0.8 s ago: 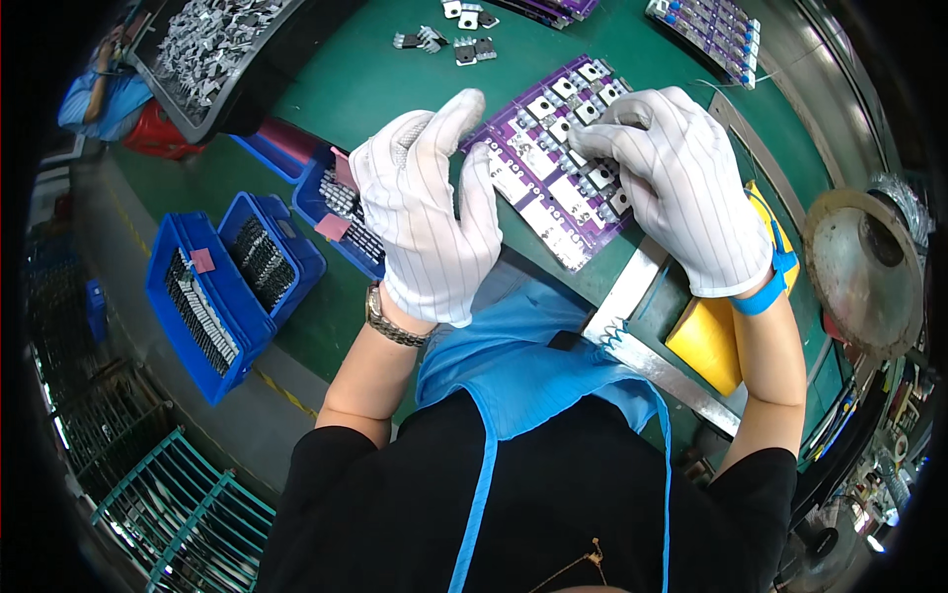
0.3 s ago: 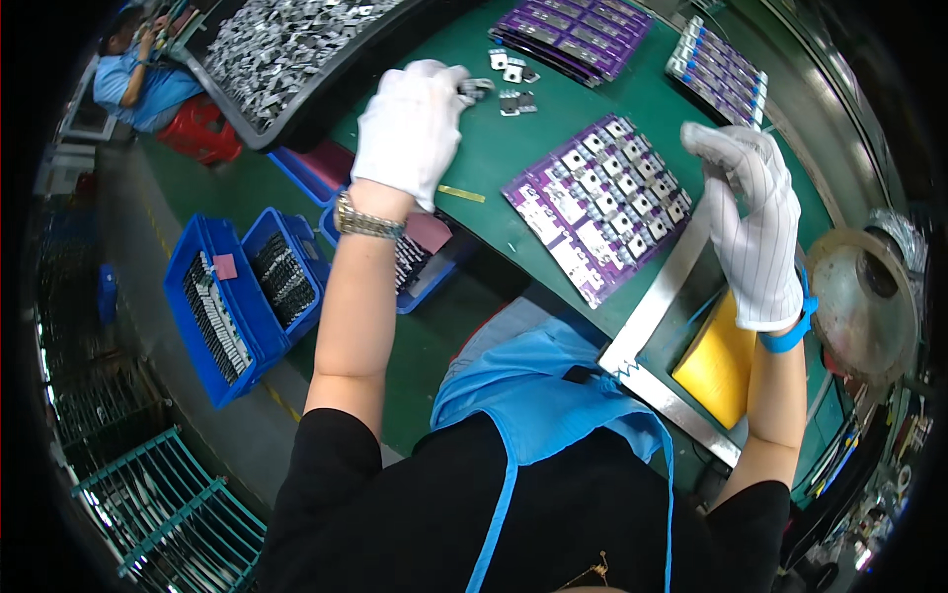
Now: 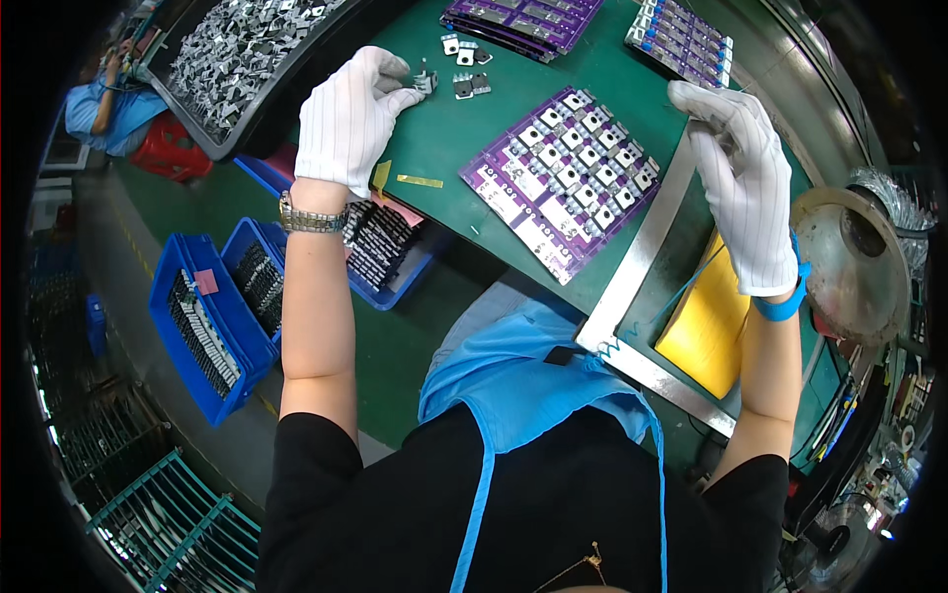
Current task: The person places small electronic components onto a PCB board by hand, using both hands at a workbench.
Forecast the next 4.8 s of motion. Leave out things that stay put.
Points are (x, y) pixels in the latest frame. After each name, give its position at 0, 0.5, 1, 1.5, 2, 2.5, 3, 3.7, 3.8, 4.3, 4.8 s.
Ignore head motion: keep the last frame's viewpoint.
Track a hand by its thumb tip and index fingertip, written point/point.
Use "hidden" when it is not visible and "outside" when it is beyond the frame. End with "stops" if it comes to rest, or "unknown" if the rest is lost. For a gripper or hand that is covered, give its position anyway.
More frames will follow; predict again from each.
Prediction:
small black and silver transistor: (410, 83) (511, 141) (554, 135) (537, 142) (522, 149) (509, 155) stops
small black and silver transistor: (425, 87) (425, 87) (425, 87) (425, 87) (425, 87) (495, 97) (531, 169) (525, 181) stops
left hand: (417, 97)/(398, 73) (501, 150)/(465, 88) (512, 192)/(477, 119) (435, 201)/(396, 157) (410, 134)/(393, 92) (471, 99)/(480, 100) (406, 132)/(426, 104) (399, 170)/(424, 142) (407, 163)/(426, 137) (386, 169)/(411, 145) (414, 122)/(407, 85)
right hand: (700, 124)/(679, 93) (609, 124)/(589, 79) (575, 137)/(557, 104) (555, 155)/(512, 151) (559, 163)/(509, 155) (571, 128)/(544, 58) (567, 177)/(538, 152) (575, 185)/(529, 173) (574, 188)/(527, 173) (577, 186)/(530, 177) (567, 191)/(525, 173)

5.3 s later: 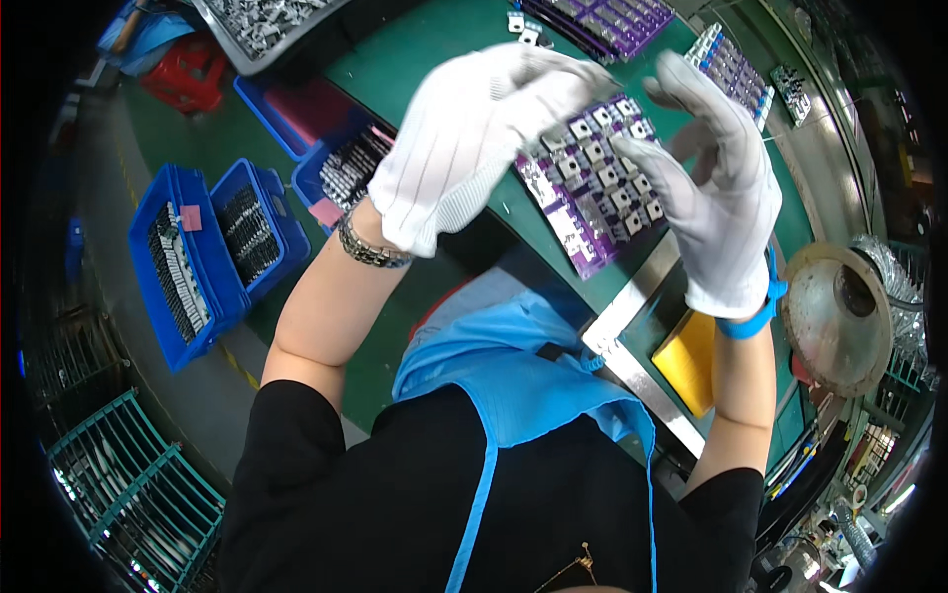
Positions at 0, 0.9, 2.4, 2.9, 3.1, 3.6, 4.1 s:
small black and silver transistor: (607, 89) (578, 193) hidden (580, 190) stops
small black and silver transistor: (516, 66) (516, 66) (623, 208) (592, 217) (591, 219) (594, 213) (595, 211)
small black and silver transistor: (535, 65) (535, 65) (535, 65) (535, 65) (535, 65) (535, 65) (567, 60)
left hand: (584, 87)/(588, 95) (487, 132)/(497, 108) (588, 197)/(600, 166) (515, 156)/(527, 86) (507, 157)/(518, 92) (479, 56)/(485, 17) (560, 78)/(550, 78)
right hand: (629, 140)/(655, 75) (611, 205)/(587, 191) (617, 216)/(619, 149) (635, 231)/(605, 212) (640, 233)/(607, 218) (628, 239)/(599, 214) (651, 196)/(659, 140)

